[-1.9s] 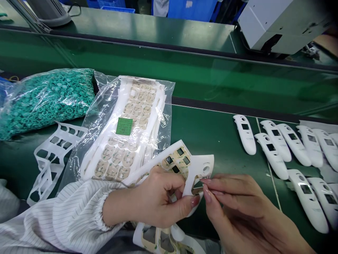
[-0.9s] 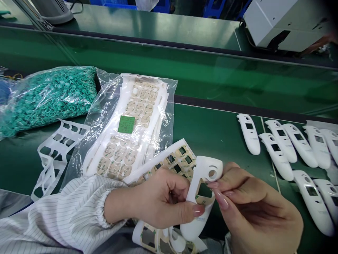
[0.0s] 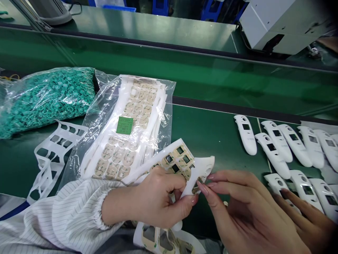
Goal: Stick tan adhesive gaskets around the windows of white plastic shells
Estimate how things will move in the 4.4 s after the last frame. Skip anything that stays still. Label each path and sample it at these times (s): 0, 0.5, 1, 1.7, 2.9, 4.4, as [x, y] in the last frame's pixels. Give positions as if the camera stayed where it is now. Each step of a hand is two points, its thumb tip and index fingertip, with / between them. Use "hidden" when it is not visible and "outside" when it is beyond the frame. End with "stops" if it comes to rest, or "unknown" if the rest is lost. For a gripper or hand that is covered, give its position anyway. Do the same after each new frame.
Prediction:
white plastic shell: [196, 183] [197, 183] [198, 187] [198, 187] [199, 193] [213, 190]
left hand: [194, 200]/[175, 204] [196, 200]/[173, 202] [199, 205]/[174, 205] [200, 208]/[171, 204] [201, 213]/[173, 208] [200, 202]/[176, 205]
right hand: [208, 186]/[210, 190] [206, 194]/[219, 206] [209, 190]/[221, 193] [206, 183]/[209, 183] [210, 177]/[228, 175] [209, 174]/[210, 158]

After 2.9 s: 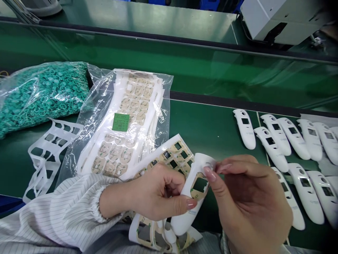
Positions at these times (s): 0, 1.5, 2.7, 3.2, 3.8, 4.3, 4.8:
white plastic shell: hidden [210, 188] [205, 78] stops
white plastic shell: [245, 128] [245, 128] hidden [221, 146] [249, 179] stops
white backing sheet of tan gaskets: [163, 234] [163, 234] [160, 205] [169, 219] [194, 243] [207, 227] [207, 211]
tan adhesive gasket: [199, 186] [196, 180] [203, 83] hidden hidden hidden hidden
left hand: [199, 209]/[171, 204] [198, 198]/[174, 202] [192, 162]/[189, 163] [183, 150]/[192, 158] [214, 213]/[231, 186] [202, 216]/[187, 159] [204, 235]/[196, 223]
right hand: [208, 173]/[227, 171] [207, 170]/[208, 154] [233, 92]/[234, 88] [212, 152]/[212, 142] [216, 202]/[208, 209] [267, 187]/[252, 203] [278, 204]/[301, 186]

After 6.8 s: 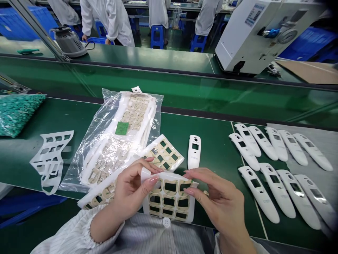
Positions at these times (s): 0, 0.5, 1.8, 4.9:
white plastic shell: [194, 152] [194, 152] [195, 143] [194, 140]
white backing sheet of tan gaskets: [169, 195] [170, 194] [187, 189] [159, 162]
tan adhesive gasket: hidden [185, 186] [199, 145] hidden
left hand: [157, 177]/[159, 177] [159, 174]/[157, 180] [190, 176]/[190, 176] [191, 173]/[188, 179]
right hand: [188, 187]/[188, 177] [199, 187]/[192, 187] [199, 137]/[203, 142] unknown

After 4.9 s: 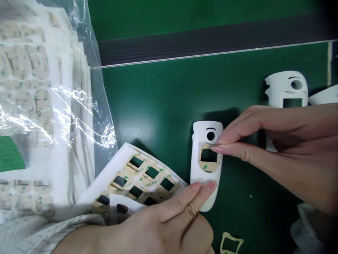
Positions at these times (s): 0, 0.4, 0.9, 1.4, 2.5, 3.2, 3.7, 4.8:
white plastic shell: [206, 165] [207, 165] [207, 166] [207, 166] outside stops
tan adhesive gasket: hidden hidden [209, 157] hidden outside outside outside hidden
left hand: [198, 245]/[192, 234] [202, 237]/[191, 232] [195, 238]/[192, 230] [196, 240]/[192, 229] outside unknown

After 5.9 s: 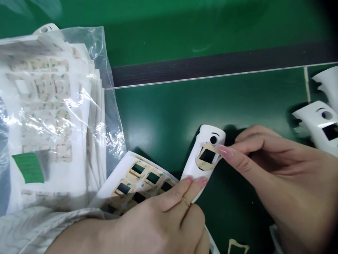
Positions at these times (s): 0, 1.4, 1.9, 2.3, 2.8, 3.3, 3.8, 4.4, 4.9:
white plastic shell: [203, 162] [204, 161] [204, 161] [205, 161] [212, 165] hidden hidden hidden hidden
white backing sheet of tan gaskets: [210, 243] hidden hidden hidden hidden outside hidden hidden hidden
tan adhesive gasket: [207, 157] hidden hidden hidden [206, 157] [219, 158] hidden hidden hidden
left hand: [195, 231]/[190, 223] [193, 225]/[188, 223] [196, 223]/[191, 219] [197, 221]/[191, 218] [192, 226]/[187, 221] outside [180, 194]/[157, 214] unknown

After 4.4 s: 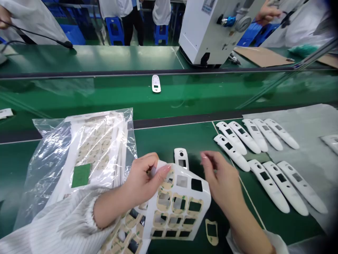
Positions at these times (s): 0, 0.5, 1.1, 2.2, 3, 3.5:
white backing sheet of tan gaskets: [176, 202] [171, 199] [173, 199] [169, 193] [165, 198] [164, 210]
tan adhesive gasket: hidden [175, 178] [176, 178] [176, 172] [183, 184] [188, 165]
left hand: [168, 165]/[155, 180] [169, 167]/[156, 181] [174, 176]/[162, 175] [172, 172]/[170, 173] [176, 170]/[151, 180] [184, 192]/[166, 189]
right hand: [202, 158]/[200, 157] [179, 179]/[178, 174] [178, 177]/[182, 176] [178, 173]/[178, 172] [187, 188]/[186, 186] [193, 158]/[196, 158]

